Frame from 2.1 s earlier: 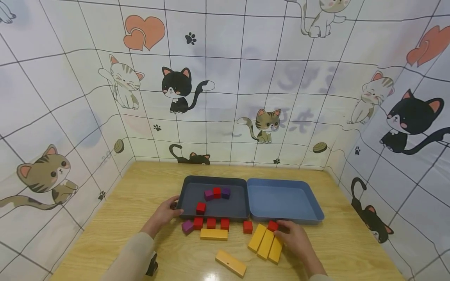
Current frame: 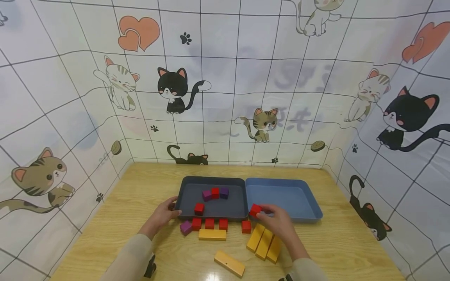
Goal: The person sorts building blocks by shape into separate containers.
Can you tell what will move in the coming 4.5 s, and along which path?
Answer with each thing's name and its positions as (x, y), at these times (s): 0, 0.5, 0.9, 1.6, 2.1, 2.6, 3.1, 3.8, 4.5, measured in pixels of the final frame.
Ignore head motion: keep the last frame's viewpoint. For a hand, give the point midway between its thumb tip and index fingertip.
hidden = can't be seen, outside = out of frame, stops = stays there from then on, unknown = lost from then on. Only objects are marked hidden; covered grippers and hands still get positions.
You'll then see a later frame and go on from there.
red cube: (256, 211) (242, 206) (230, 205) (211, 210) stops
right hand: (261, 211) (246, 205) (234, 204) (217, 199) (225, 200) (239, 204) (251, 212) (252, 223) (249, 228)

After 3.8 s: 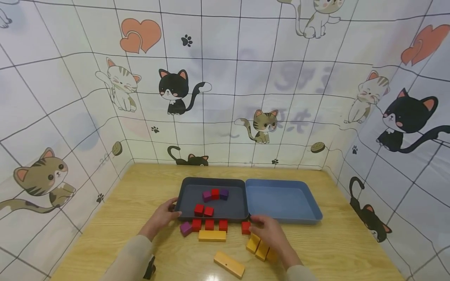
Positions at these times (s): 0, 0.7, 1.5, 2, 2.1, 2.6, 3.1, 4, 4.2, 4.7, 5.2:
red cube: (245, 228) (245, 229) (244, 228) (242, 226) (241, 225) (237, 219) (234, 207) (218, 198) stops
right hand: (252, 224) (249, 229) (248, 229) (245, 225) (244, 224) (240, 218) (238, 206) (222, 198) (221, 197) (222, 197) (224, 201)

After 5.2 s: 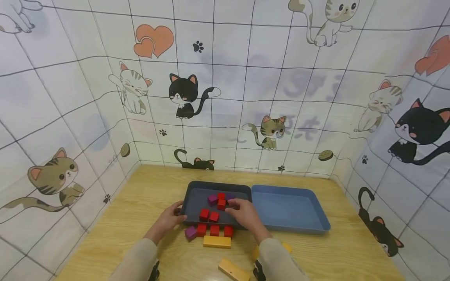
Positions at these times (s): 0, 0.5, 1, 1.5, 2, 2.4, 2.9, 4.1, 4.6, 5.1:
right hand: (229, 206) (232, 210) (237, 220) (237, 223) (237, 224) (237, 225) (237, 229) (233, 232) (236, 233) (236, 227)

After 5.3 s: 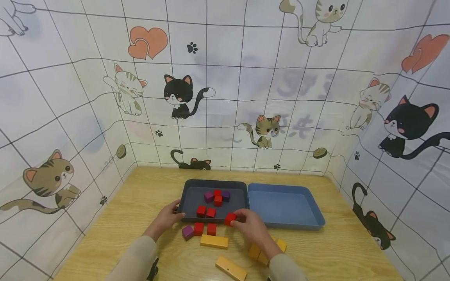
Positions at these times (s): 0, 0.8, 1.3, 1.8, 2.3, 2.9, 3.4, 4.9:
red cube: (231, 219) (230, 206) (223, 209) stops
left hand: (184, 207) (185, 207) (185, 207) (185, 207) (185, 207) (185, 207) (179, 211) (190, 230)
right hand: (234, 219) (234, 206) (229, 202) (231, 202) (232, 202) (243, 203) (251, 210) (250, 212)

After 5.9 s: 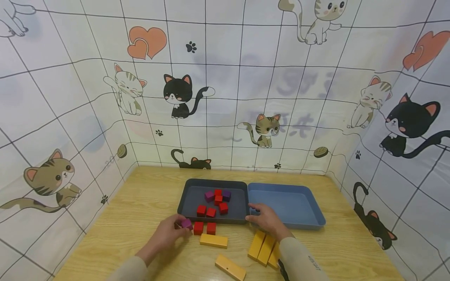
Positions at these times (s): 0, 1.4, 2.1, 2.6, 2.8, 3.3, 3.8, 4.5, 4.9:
purple cube: (186, 224) (189, 201) (192, 195) (197, 193) (201, 199) stops
left hand: (191, 228) (192, 203) (195, 196) (201, 194) (202, 193) (199, 191) (194, 196) (193, 214) (197, 222)

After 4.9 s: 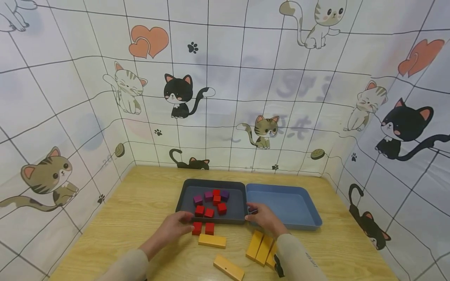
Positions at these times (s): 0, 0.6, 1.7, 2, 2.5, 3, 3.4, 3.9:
red cube: (197, 229) (196, 228) (196, 227) (194, 221) (192, 211) (188, 199) (189, 197) (185, 203)
left hand: (196, 222) (196, 227) (197, 228) (195, 222) (193, 211) (189, 199) stops

